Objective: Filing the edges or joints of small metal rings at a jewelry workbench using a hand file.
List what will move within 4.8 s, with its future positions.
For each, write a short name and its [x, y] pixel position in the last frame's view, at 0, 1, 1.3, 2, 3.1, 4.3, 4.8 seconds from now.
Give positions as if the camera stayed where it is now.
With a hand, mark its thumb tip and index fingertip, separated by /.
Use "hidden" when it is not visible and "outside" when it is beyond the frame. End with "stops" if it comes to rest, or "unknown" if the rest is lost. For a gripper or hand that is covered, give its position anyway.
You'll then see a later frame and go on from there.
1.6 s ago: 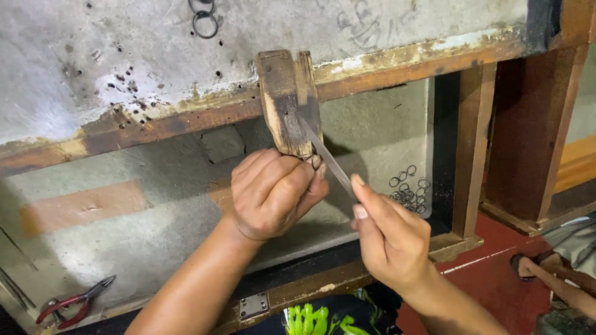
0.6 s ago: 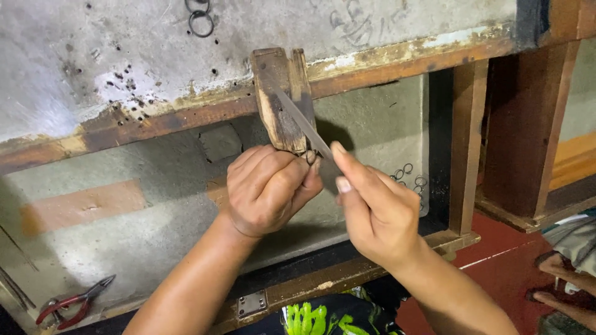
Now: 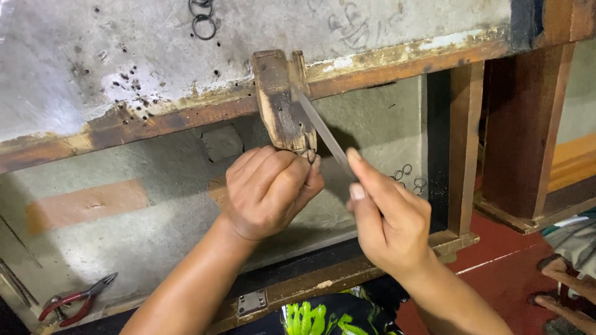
flat metal hand file: [333, 146] [343, 182] [329, 157] [328, 169] [331, 175] [321, 164] [369, 174]
small dark metal ring: [309, 155] [313, 157] [315, 156] [321, 159] [320, 159] [321, 159] [324, 167]
left hand: [319, 166]/[305, 165] [315, 159]/[302, 182] [318, 159]/[306, 179] [320, 168]/[301, 195] [318, 168]/[296, 197] [319, 169]/[296, 196] [330, 169]/[309, 182]
right hand: [357, 189]/[359, 162] [377, 217]/[369, 197] [366, 202]/[364, 180] [357, 198]/[352, 180] [363, 209]/[359, 190] [357, 204]/[353, 185] [381, 221]/[393, 191]

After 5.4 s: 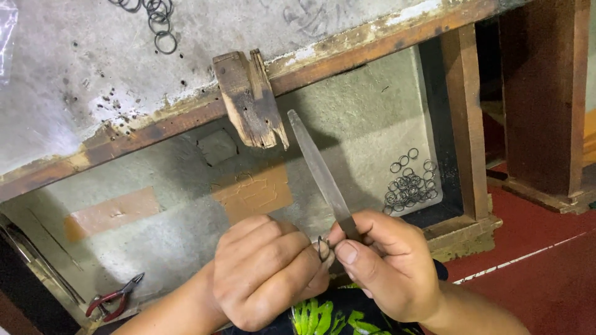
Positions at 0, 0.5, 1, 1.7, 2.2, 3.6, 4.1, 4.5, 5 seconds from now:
flat metal hand file: [331, 190] [333, 208] [338, 189] [326, 192] [343, 167] [304, 141] [290, 142] [280, 138] [290, 134]
small dark metal ring: [323, 248] [323, 275] [313, 244] [315, 244] [319, 223] [296, 153] [296, 156] [296, 155] [297, 151]
left hand: [328, 269]/[317, 253] [328, 290]/[317, 274] [311, 259]/[310, 252] [307, 241]/[311, 244] [309, 230]/[304, 224] [287, 154]/[290, 154] [288, 153]/[293, 153] [286, 154]/[294, 151] [286, 154]/[300, 144]
right hand: [343, 247]/[333, 245] [344, 271]/[336, 267] [334, 259]/[333, 250] [325, 247]/[320, 235] [332, 222]/[325, 216] [333, 173]/[321, 158] [322, 154]/[312, 150] [319, 150]/[309, 149] [321, 141]/[314, 148]

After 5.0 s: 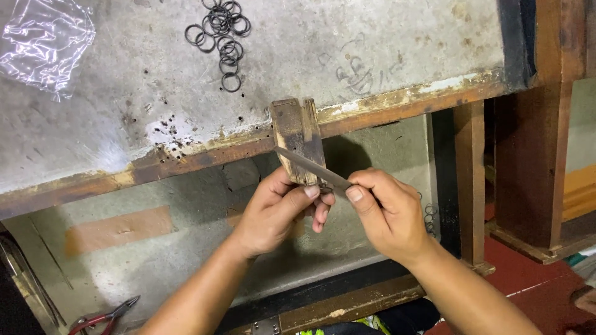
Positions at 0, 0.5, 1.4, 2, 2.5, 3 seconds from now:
flat metal hand file: [324, 174] [304, 176] [331, 183] [313, 179] [346, 184] [318, 179]
right hand: [354, 184]/[345, 188] [342, 180]/[332, 185] [361, 185]/[351, 188] [349, 180]/[340, 185] [372, 185]/[360, 189] [352, 181]/[344, 184]

